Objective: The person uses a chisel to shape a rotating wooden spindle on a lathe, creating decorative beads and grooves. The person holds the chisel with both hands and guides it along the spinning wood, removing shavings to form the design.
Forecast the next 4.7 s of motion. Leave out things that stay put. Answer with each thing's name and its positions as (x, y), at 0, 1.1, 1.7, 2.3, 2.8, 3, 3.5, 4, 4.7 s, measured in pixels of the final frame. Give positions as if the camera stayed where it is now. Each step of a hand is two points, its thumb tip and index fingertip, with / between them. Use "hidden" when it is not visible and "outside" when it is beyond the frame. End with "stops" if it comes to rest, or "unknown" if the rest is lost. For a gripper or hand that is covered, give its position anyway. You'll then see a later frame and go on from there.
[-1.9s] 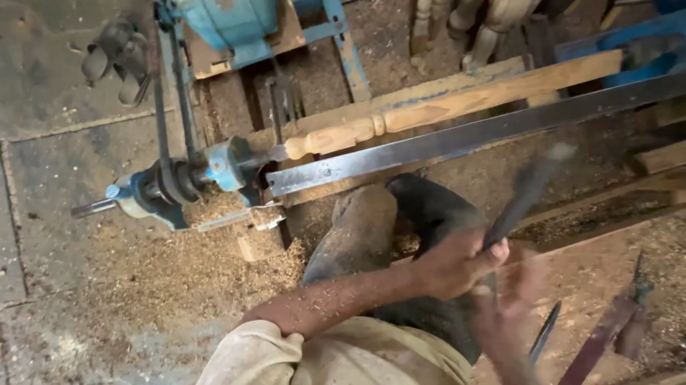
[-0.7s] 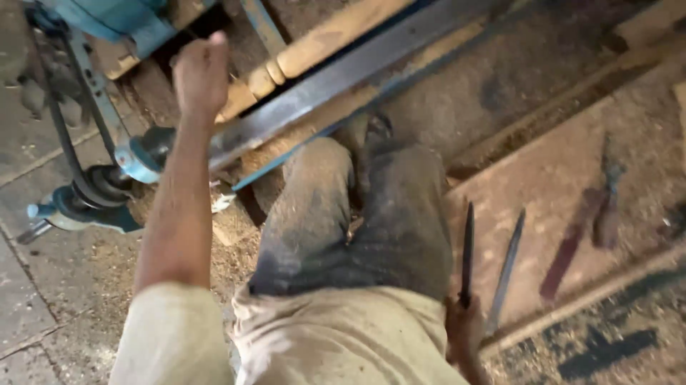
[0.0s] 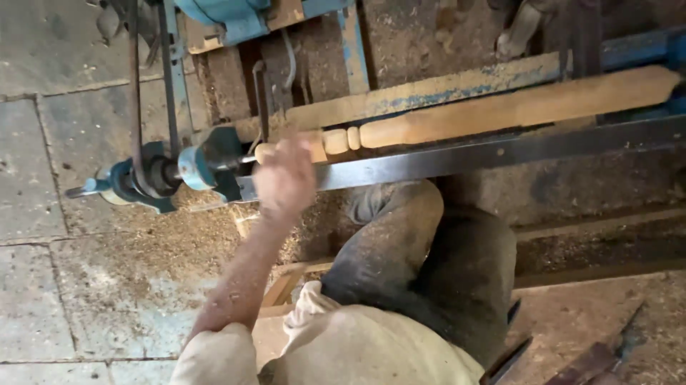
pointed steel chisel: (511, 314) (488, 279) (512, 238) (523, 206) (526, 209) (532, 210) (522, 211) stops
left hand: (305, 138)/(298, 124) (424, 215)/(447, 201) (491, 242)/(520, 234) (493, 180)/(522, 161) (491, 178)/(513, 160) (490, 178)/(510, 160) (484, 176)/(514, 158) stops
right hand: (484, 340)/(486, 345) (491, 310)/(496, 301) (500, 286)/(498, 282) (500, 262)/(505, 239) (512, 261)/(514, 233) (525, 261)/(521, 232) (502, 263)/(505, 234) (490, 262)/(496, 238) (495, 260)/(502, 234)

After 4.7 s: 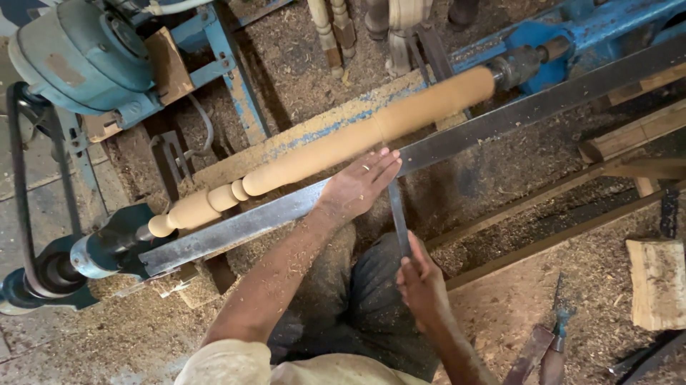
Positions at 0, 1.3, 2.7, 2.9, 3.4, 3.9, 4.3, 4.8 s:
pointed steel chisel: (398, 215) (389, 219) (391, 220) (382, 222) (391, 216) (381, 221) stops
left hand: (377, 183)/(398, 160) (369, 189)/(386, 167) (370, 190)/(384, 166) (355, 196)/(369, 173) (356, 198)/(362, 173) (358, 193)/(376, 168) (354, 197)/(362, 172) (342, 202)/(347, 178)
right hand: (406, 263)/(412, 234) (396, 267)/(399, 238) (395, 264)/(399, 237) (396, 265)/(396, 238) (420, 255)/(412, 228) (387, 267)/(391, 241) (400, 263)/(399, 235) (404, 261)/(398, 233)

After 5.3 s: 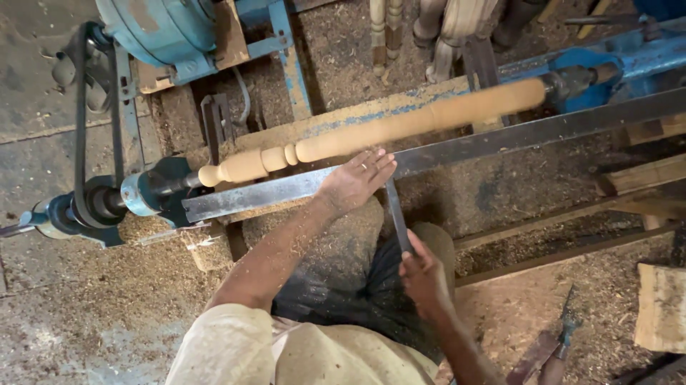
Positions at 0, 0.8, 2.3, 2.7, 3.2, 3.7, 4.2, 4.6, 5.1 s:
pointed steel chisel: (396, 212) (397, 209) (383, 215) (375, 220) (366, 222) (378, 214) (367, 221) (371, 219) (449, 211)
left hand: (375, 184)/(392, 161) (369, 185)/(379, 164) (349, 190)/(360, 170) (349, 194)/(363, 171) (345, 193)/(364, 173) (345, 191)/(355, 172) (347, 194)/(364, 171) (348, 190)/(365, 171) (372, 216)/(378, 191)
right hand: (403, 255)/(404, 232) (417, 250)/(413, 224) (402, 255)/(399, 228) (386, 263)/(387, 240) (369, 264)/(375, 239) (401, 254)/(397, 228) (370, 264)/(374, 241) (375, 263)/(379, 239) (445, 262)/(447, 237)

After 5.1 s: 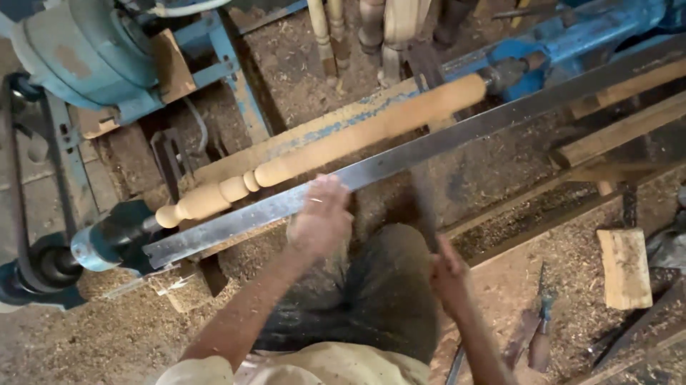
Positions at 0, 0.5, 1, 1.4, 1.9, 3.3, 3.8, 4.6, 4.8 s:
pointed steel chisel: (423, 209) (413, 212) (411, 207) (400, 207) (406, 206) (402, 206) (402, 204) (413, 200) (409, 207)
left hand: (349, 225)/(351, 200) (391, 186)/(410, 169) (385, 180)/(403, 159) stops
right hand: (427, 258)/(425, 234) (426, 254)/(424, 231) (427, 249)/(424, 226) (408, 252)/(409, 228) (418, 249)/(417, 222) (411, 249)/(413, 225) (414, 248)/(413, 224) (432, 242)/(426, 220) (423, 245)/(419, 224)

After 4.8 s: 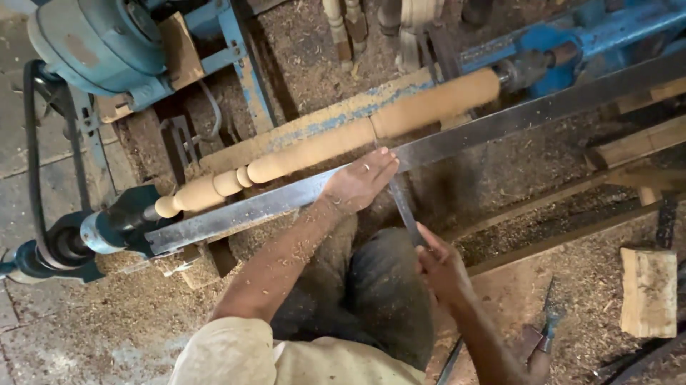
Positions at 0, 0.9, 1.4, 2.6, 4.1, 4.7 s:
pointed steel chisel: (404, 209) (396, 209) (387, 215) (386, 216) (395, 210) (390, 218)
right hand: (418, 250)/(416, 225) (404, 256)/(408, 230) (393, 260)/(399, 234) (392, 258)/(396, 234) (414, 254)/(412, 226) (395, 262)/(401, 234)

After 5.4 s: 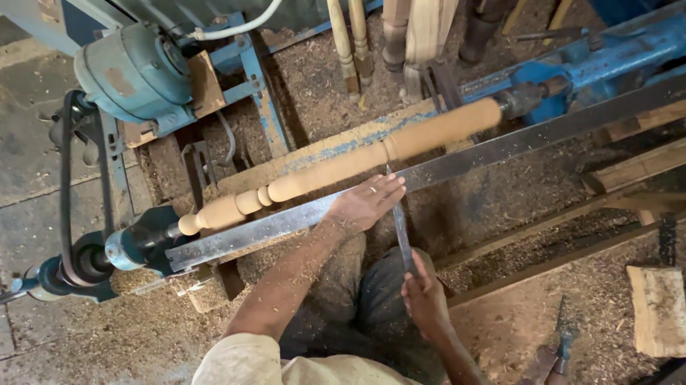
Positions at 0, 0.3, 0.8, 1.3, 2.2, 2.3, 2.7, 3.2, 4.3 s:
right hand: (406, 277)/(412, 253) (407, 278)/(412, 254) (408, 277)/(413, 252) (416, 274)/(418, 247) (407, 272)/(409, 248) (409, 269)/(410, 244) (416, 271)/(416, 245) (416, 268)/(416, 243) (424, 270)/(424, 245)

